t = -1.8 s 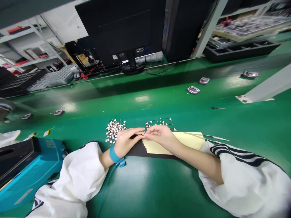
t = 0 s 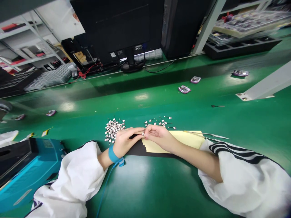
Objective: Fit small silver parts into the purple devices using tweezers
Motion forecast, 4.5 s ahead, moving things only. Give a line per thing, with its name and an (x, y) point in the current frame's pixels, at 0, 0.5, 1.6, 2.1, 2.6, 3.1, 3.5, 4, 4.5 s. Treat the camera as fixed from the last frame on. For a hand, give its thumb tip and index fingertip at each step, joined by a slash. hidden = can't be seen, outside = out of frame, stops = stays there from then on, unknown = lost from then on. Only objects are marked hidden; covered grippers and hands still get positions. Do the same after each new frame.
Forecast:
small silver part: (143, 133) (144, 134) (162, 122) hidden hidden hidden hidden hidden hidden
small silver part: hidden hidden hidden (139, 127) (142, 130) (143, 132) (143, 133) (155, 122) hidden
left hand: (144, 137)/(145, 130) (145, 137)/(147, 131) (123, 120)/(126, 121) (138, 127)/(141, 127) (142, 132)/(143, 129) (141, 135)/(144, 130) (142, 136)/(145, 131) (124, 124)/(125, 119) (122, 123)/(123, 125)
right hand: (144, 135)/(146, 136) (143, 138)/(147, 136) (163, 121)/(163, 124) (143, 151)/(144, 146) (144, 143)/(144, 144) (143, 135)/(144, 135) (143, 136)/(148, 136) (155, 124)/(155, 121) (143, 148)/(144, 144)

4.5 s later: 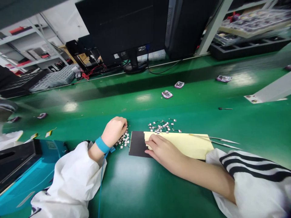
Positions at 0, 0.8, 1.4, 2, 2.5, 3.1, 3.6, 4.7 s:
small silver part: hidden (139, 125) (145, 132) (146, 137) (147, 138) (147, 140) (149, 139) hidden
left hand: (125, 125)/(126, 127) (138, 127)/(142, 124) (144, 133)/(146, 132) (146, 139)/(147, 134) (147, 141)/(148, 137) (146, 141)/(147, 139) (149, 143)/(150, 140) (133, 123)/(136, 120)
right hand: (147, 151)/(149, 147) (151, 148)/(151, 150) (150, 149)/(150, 150) (147, 139)/(149, 140) (146, 141)/(149, 142) (147, 144)/(153, 140) (146, 143)/(153, 139) (154, 139)/(154, 139)

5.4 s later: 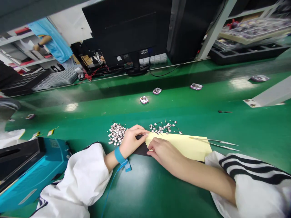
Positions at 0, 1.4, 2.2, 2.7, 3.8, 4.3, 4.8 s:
purple device with exposed circuit board: (144, 100) (144, 100) (144, 100) (144, 100) (131, 96) (146, 117) (146, 120)
white-tipped metal tweezers: (215, 143) (215, 143) (215, 143) hidden (236, 69) hidden hidden
small silver part: (147, 134) (149, 138) (149, 136) (167, 127) hidden hidden hidden
left hand: (146, 134)/(150, 132) (148, 139)/(148, 133) (148, 139)/(147, 132) (146, 127)/(151, 114) (132, 103)/(132, 89) (147, 137)/(135, 100) (148, 136)/(145, 130)
right hand: (149, 151)/(150, 150) (149, 141)/(153, 139) (148, 138)/(151, 135) (167, 129)/(168, 129) (210, 109)/(217, 87) (163, 127)/(166, 108) (185, 123)/(167, 116)

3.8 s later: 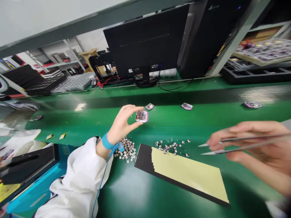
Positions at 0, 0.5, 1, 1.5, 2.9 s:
purple device with exposed circuit board: (142, 116) (157, 153) (158, 155) (156, 158) (154, 157)
white-tipped metal tweezers: (248, 144) (212, 156) (205, 180) (208, 173) (213, 169)
left hand: (142, 123)/(143, 110) (156, 167)/(149, 133) (158, 168)/(155, 162) (154, 172)/(150, 165) (152, 173)/(154, 172)
right hand: (222, 157)/(229, 133) (174, 168)/(180, 155) (197, 179)/(182, 174) (218, 172)/(188, 163) (173, 173)/(184, 170)

